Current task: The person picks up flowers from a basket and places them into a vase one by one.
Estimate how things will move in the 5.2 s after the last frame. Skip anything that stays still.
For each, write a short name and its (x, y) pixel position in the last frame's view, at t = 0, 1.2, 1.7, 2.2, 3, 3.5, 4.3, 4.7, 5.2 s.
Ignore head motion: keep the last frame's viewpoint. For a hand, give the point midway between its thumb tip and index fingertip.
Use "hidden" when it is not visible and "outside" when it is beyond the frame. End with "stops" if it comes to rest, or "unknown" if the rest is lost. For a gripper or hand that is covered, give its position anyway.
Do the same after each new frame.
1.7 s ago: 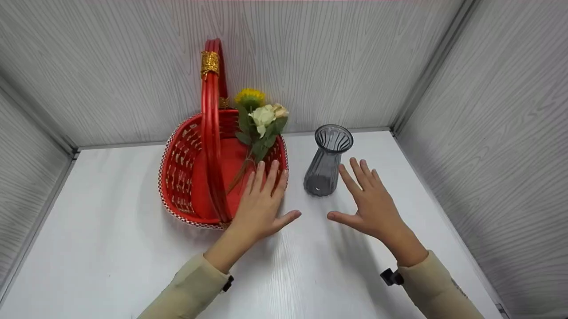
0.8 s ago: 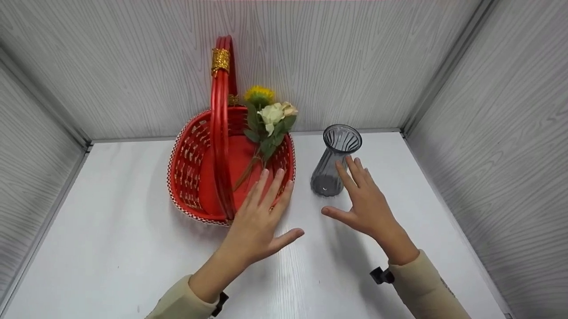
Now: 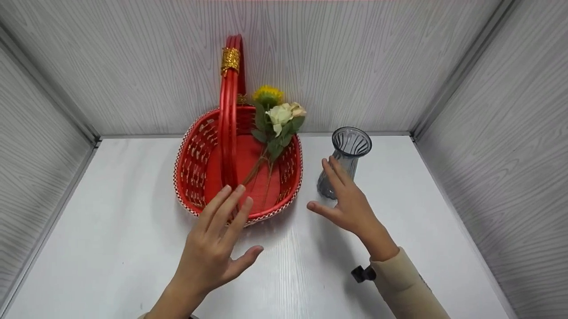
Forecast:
left hand: (255, 217) (208, 193) (214, 191) stops
right hand: (312, 177) (283, 165) (273, 161) (268, 158) (270, 150) (272, 150) (272, 152) (268, 154) (263, 153)

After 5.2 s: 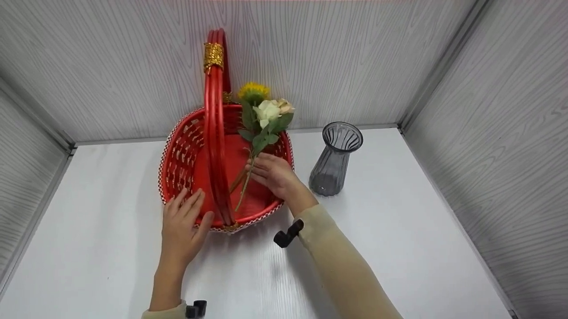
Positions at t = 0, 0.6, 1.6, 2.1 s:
white rose: (267, 113) (267, 113) (272, 105) (279, 96)
right hand: (252, 152) (255, 150) (256, 150) (265, 155)

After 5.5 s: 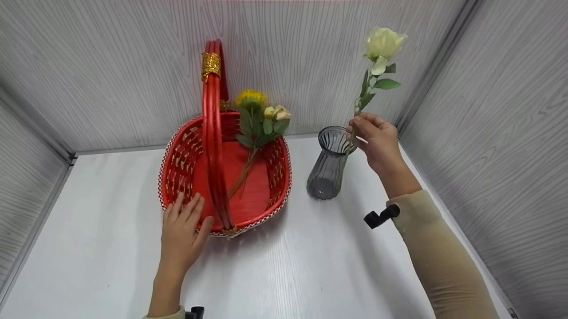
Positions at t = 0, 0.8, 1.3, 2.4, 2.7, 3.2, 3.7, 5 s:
white rose: (383, 46) (386, 54) (428, 65) (401, 44) (391, 46) (379, 49) (341, 55) (318, 82)
right hand: (351, 114) (351, 109) (363, 106) (351, 110) (345, 113) (341, 115) (329, 120) (330, 138)

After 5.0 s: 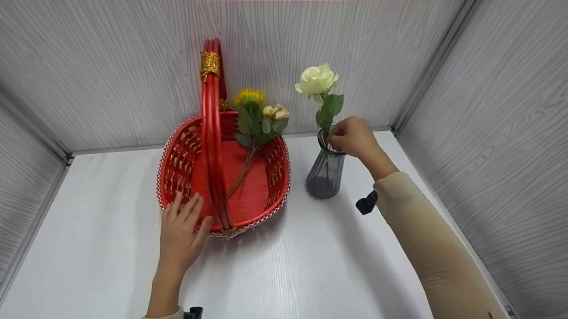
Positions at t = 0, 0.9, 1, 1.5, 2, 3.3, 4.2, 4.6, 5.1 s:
white rose: (317, 82) (348, 97) stops
right hand: (330, 137) (323, 136) (317, 138) (283, 144) (264, 152) (252, 150) (246, 154) stops

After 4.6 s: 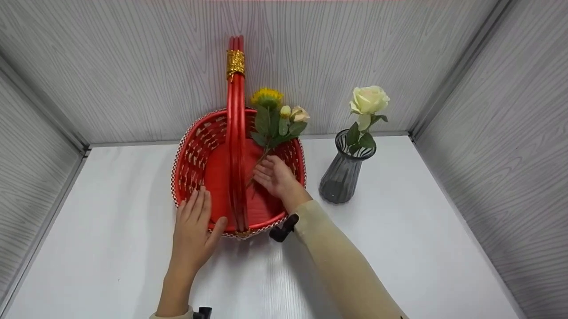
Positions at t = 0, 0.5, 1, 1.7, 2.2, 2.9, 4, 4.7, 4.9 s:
peach rose: (300, 115) (299, 115) (299, 116) (299, 118) (300, 117) (299, 112) (310, 105) (316, 106) (319, 106)
right hand: (260, 155) (261, 154) (261, 153) (263, 152) (262, 151) (264, 149) (289, 162) (297, 169) (301, 170)

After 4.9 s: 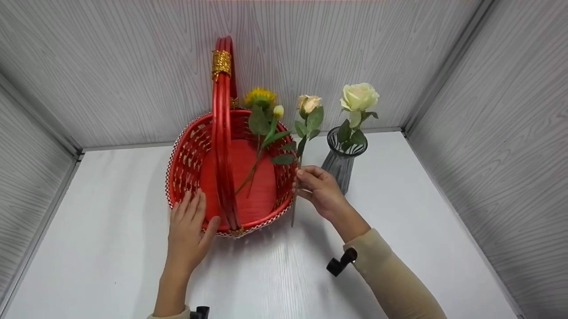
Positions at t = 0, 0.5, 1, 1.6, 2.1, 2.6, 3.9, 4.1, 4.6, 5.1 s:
peach rose: (309, 105) (315, 100) (325, 102) (352, 98) (400, 91) (453, 77) (438, 71) (429, 70) (423, 76) (420, 83)
right hand: (294, 168) (300, 169) (308, 174) (326, 176) (347, 161) (372, 135) (367, 127) (366, 128) (362, 129) (363, 134)

